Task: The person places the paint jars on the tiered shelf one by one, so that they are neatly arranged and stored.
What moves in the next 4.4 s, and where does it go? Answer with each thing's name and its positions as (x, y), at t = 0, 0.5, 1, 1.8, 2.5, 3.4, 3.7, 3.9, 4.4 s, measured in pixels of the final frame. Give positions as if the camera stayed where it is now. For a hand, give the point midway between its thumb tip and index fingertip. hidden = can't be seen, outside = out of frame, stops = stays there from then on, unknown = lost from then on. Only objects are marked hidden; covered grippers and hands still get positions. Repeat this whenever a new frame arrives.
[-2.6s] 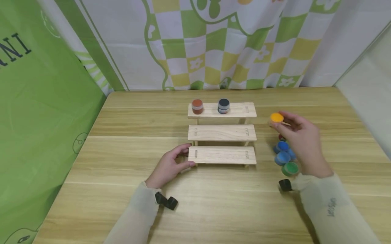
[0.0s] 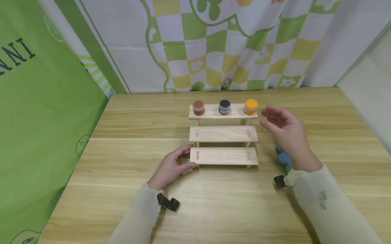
right hand: (264, 114) (273, 124) (282, 138) (296, 158) (299, 163) (293, 167) (293, 167) (297, 165) (295, 160)

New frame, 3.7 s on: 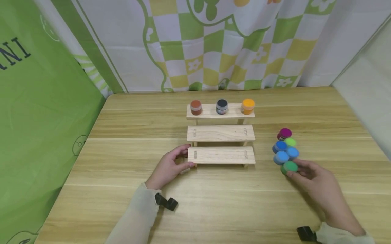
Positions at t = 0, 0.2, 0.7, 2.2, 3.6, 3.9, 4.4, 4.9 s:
green paint jar: (290, 168) (292, 166) (290, 161) (224, 135) (197, 130) stops
right hand: (290, 166) (293, 164) (291, 159) (226, 135) (198, 130) (199, 130) (206, 131) (218, 136)

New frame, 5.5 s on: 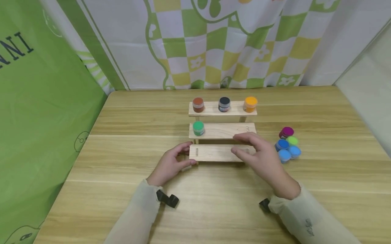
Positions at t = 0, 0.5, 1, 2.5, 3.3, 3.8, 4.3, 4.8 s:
light blue paint jar: (294, 152) (294, 152) (294, 152) (294, 151) (296, 150) (300, 143) (282, 138) (263, 133)
right hand: (235, 143) (255, 147) (281, 143) (295, 150) (298, 150) (301, 143) (283, 137) (264, 133)

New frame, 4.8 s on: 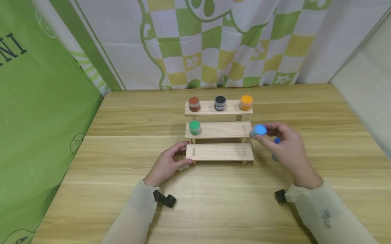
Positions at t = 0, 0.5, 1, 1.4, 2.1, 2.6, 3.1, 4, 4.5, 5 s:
light blue paint jar: (258, 131) (239, 128) (227, 126) (222, 126) stops
right hand: (260, 131) (241, 128) (229, 126) (225, 125) (229, 128) (244, 133) (262, 139) (277, 145) (280, 150) (280, 153)

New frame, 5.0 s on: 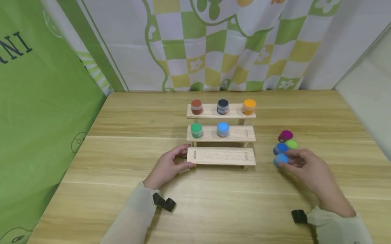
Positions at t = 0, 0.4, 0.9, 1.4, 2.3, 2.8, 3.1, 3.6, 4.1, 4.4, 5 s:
light blue paint jar: (281, 160) (281, 161) (281, 160) (281, 158) (270, 142) (254, 133) (250, 131) stops
right hand: (283, 158) (282, 159) (282, 159) (283, 157) (272, 141) (256, 132) (252, 130) (250, 130) (253, 132) (256, 133) (268, 130)

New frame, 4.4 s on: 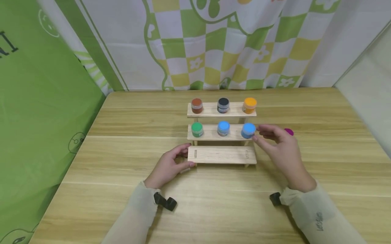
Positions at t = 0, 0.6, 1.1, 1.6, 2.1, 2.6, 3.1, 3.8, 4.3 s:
magenta paint jar: (289, 132) (289, 132) (289, 132) (289, 132) (287, 133) (287, 133) (288, 132) (287, 125) (270, 131)
right hand: (257, 132) (269, 128) (280, 125) (287, 125) (285, 128) (284, 130) (286, 129) (285, 122) (267, 129)

